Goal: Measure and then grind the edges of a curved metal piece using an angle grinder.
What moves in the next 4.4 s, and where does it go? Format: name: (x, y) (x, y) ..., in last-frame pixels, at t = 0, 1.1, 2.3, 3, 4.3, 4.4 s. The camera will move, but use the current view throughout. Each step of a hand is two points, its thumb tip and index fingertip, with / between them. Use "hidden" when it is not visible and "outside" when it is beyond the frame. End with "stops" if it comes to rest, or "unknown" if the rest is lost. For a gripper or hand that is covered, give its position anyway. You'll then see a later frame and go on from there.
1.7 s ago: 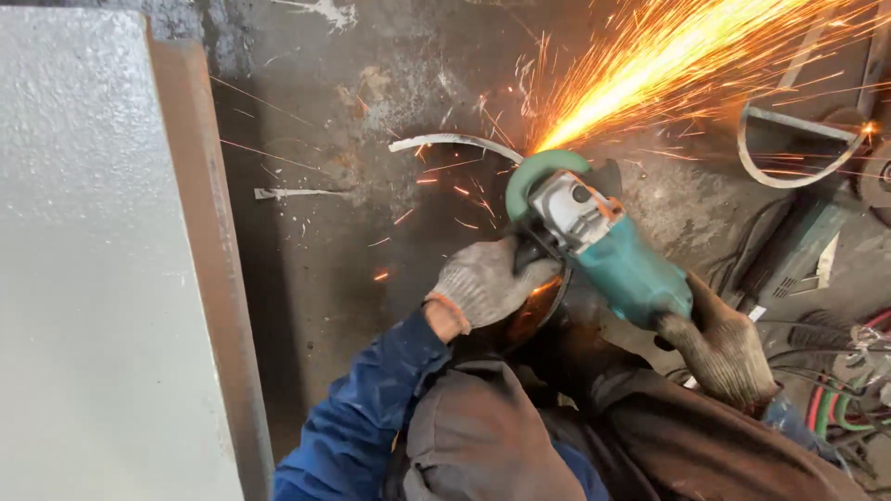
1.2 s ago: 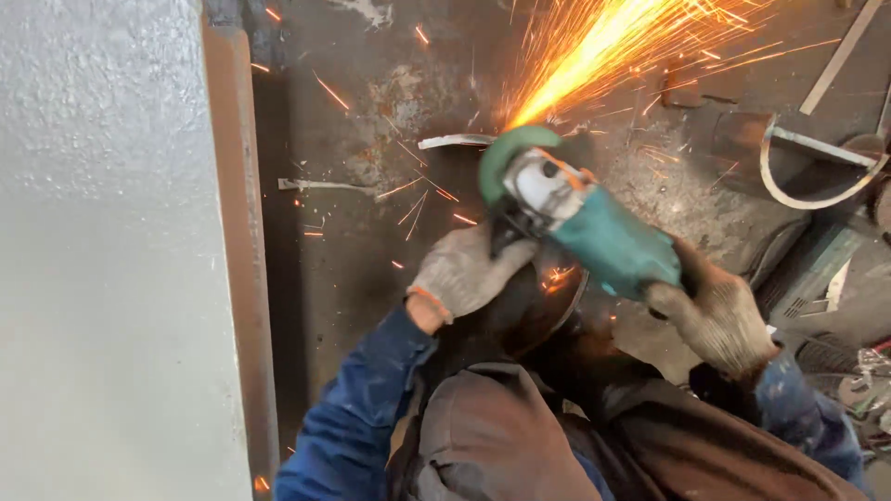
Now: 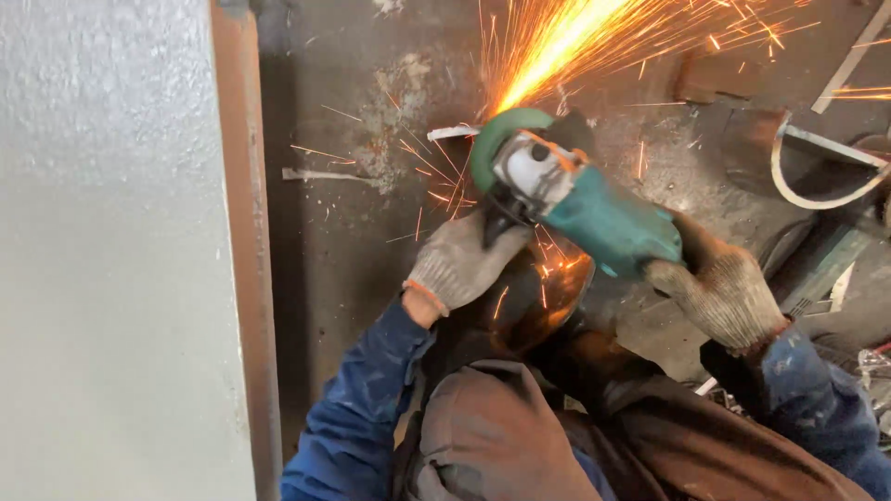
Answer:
teal angle grinder with green disc: (579, 209) (560, 214) (774, 200) (609, 170) (558, 186) (563, 180)
large curved steel band: (540, 153) (540, 153) (557, 124) (626, 76) stops
left hand: (523, 232)/(507, 214) (500, 234)/(474, 227) (404, 116)/(377, 124) (496, 185)/(483, 177) (473, 217)/(459, 227) (479, 209)/(465, 214)
right hand: (649, 267)/(661, 206) (616, 284)/(633, 230) (784, 314)/(774, 294) (652, 259)/(669, 218) (628, 248)/(657, 181) (636, 246)/(658, 184)

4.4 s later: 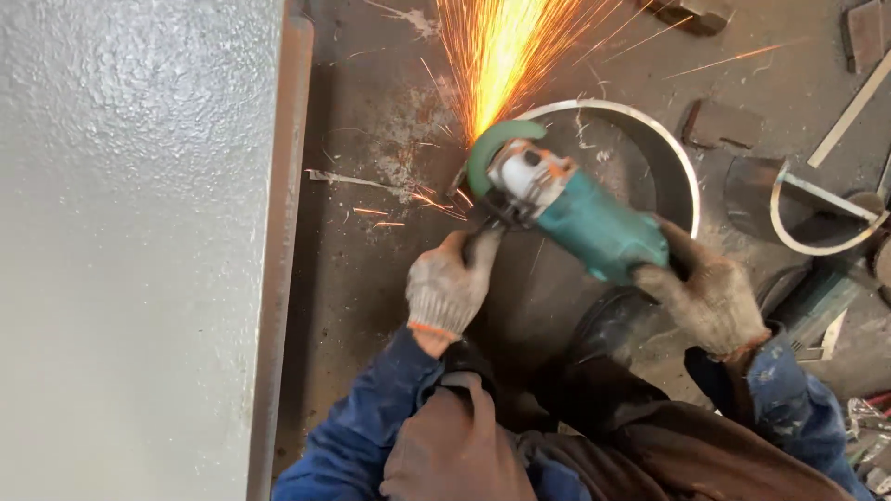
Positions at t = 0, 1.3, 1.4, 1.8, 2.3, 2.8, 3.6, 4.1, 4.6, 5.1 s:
teal angle grinder with green disc: (571, 212) (572, 194) (562, 208) (559, 208) (553, 214) (569, 191) (549, 212) (560, 199) (590, 180) (593, 182)
left hand: (492, 233)/(478, 237) (492, 231)/(477, 238) (482, 244)/(469, 240) (482, 244)/(468, 250) (479, 249)/(464, 249) (490, 216)/(467, 220) (477, 229)/(461, 226) (484, 210)/(462, 220) (512, 182)/(487, 184) (516, 181)/(483, 204)
right hand: (637, 277)/(658, 221) (637, 258)/(657, 198) (626, 269)/(651, 206) (624, 273)/(645, 207) (619, 275)/(636, 214) (627, 266)/(643, 215) (609, 272)/(630, 220) (608, 273)/(633, 224) (618, 260)/(641, 212) (618, 261)/(648, 221)

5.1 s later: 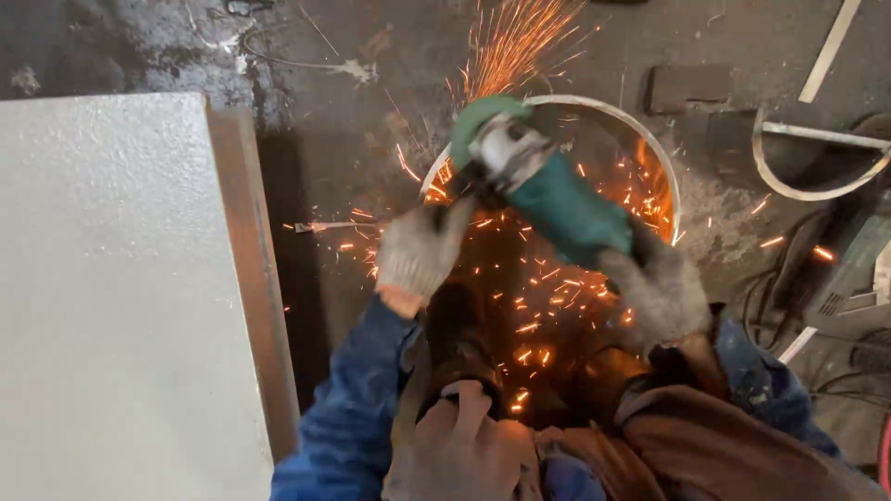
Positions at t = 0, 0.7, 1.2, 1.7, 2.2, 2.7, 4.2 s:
teal angle grinder with green disc: (546, 188) (538, 193) (550, 193) (546, 192) (547, 187) (553, 189) (580, 190)
left hand: (467, 206)/(446, 232) (465, 198)/(450, 208) (482, 196)/(476, 188) (485, 180)/(462, 186) (478, 169)/(460, 185) (485, 172)/(466, 180) (510, 174)/(506, 156)
right hand: (590, 258)/(620, 211) (593, 267)/(616, 219) (594, 255)/(603, 215) (587, 260)/(603, 223) (580, 264)/(600, 230) (584, 270)/(609, 230) (590, 270)/(616, 243)

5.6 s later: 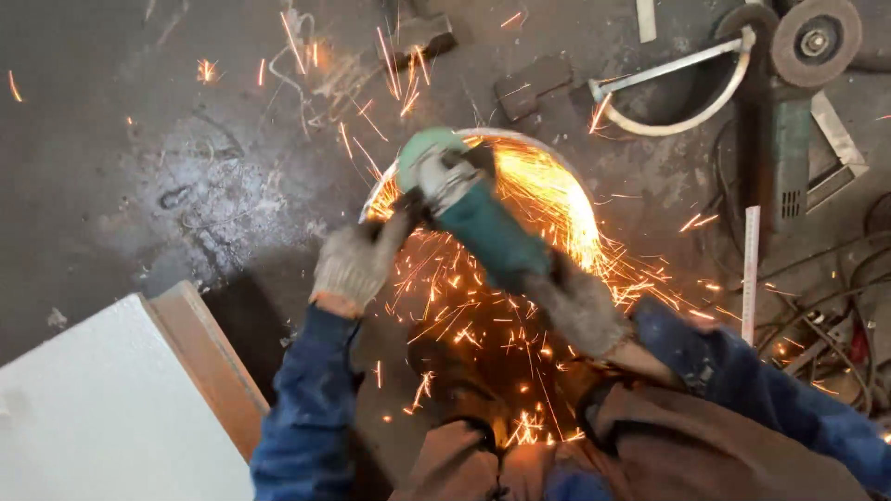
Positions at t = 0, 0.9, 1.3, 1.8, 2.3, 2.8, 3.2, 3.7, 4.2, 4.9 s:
teal angle grinder with green disc: (475, 218) (471, 206) (491, 212) (443, 226) (429, 237) (409, 265) (415, 264) (410, 282) (409, 275) (406, 251)
left hand: (387, 238)/(400, 212) (395, 207)/(383, 233) (418, 209)/(402, 222) (369, 256)/(366, 271) (359, 276)/(367, 292) (344, 311)/(356, 312) (353, 316)/(365, 318) (353, 339)/(368, 344) (347, 331)/(359, 328) (336, 282)/(341, 289)
right hand: (534, 281)/(542, 255) (527, 276)/(537, 252) (539, 278)/(540, 248) (510, 288)/(515, 245) (496, 281)/(508, 237) (488, 288)/(499, 230) (496, 290)/(510, 226) (490, 295)/(492, 232) (486, 292)/(491, 227) (475, 293)/(492, 241)

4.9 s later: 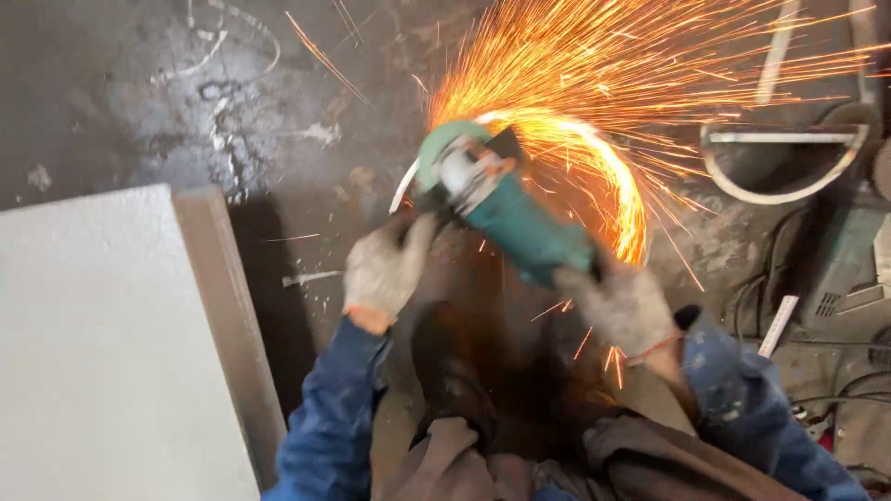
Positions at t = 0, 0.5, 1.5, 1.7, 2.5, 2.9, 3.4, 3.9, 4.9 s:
teal angle grinder with green disc: (504, 209) (504, 204) (502, 190) (543, 180) (524, 176) (537, 178) (556, 181) (580, 181) (547, 164)
left hand: (428, 216)/(419, 225) (422, 226)/(428, 203) (432, 191)/(426, 198) (449, 181)/(458, 158) (456, 159)/(436, 182) (470, 159)/(461, 159) (513, 138)/(477, 147) (543, 129)/(490, 140) (515, 125)/(475, 135)
right hand: (562, 274)/(587, 229) (559, 276)/(581, 231) (551, 271)/(569, 234) (572, 262)/(586, 240) (562, 266)/(582, 235) (563, 263)/(582, 240) (551, 272)/(569, 253) (558, 278)/(572, 258) (540, 264)/(541, 254)

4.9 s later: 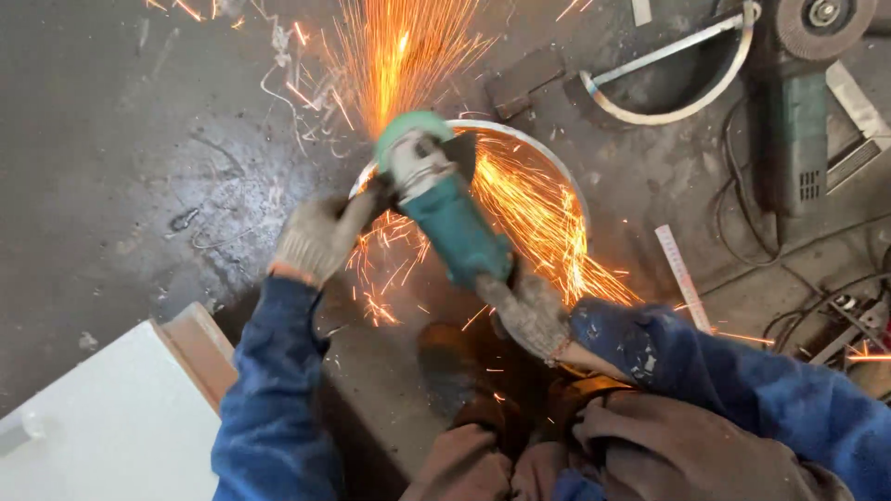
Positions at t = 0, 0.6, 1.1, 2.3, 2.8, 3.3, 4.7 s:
teal angle grinder with green disc: (443, 207) (405, 239) (391, 258) (384, 276) (373, 288) (363, 360) (386, 393)
large curved steel band: (493, 131) (493, 131) (493, 131) (493, 131) (493, 131) (493, 131) (413, 210)
left hand: (374, 202)/(362, 217) (340, 278)/(343, 248) (324, 289)/(335, 295) (321, 322)/(343, 326) (315, 345)/(342, 354) (324, 417)/(333, 410) (351, 464)/(385, 480)
right hand: (488, 291)/(493, 278) (462, 300)/(476, 264) (461, 297)/(480, 253) (451, 295)/(471, 256) (451, 308)/(468, 252) (421, 378)/(430, 312) (419, 333)/(423, 358)

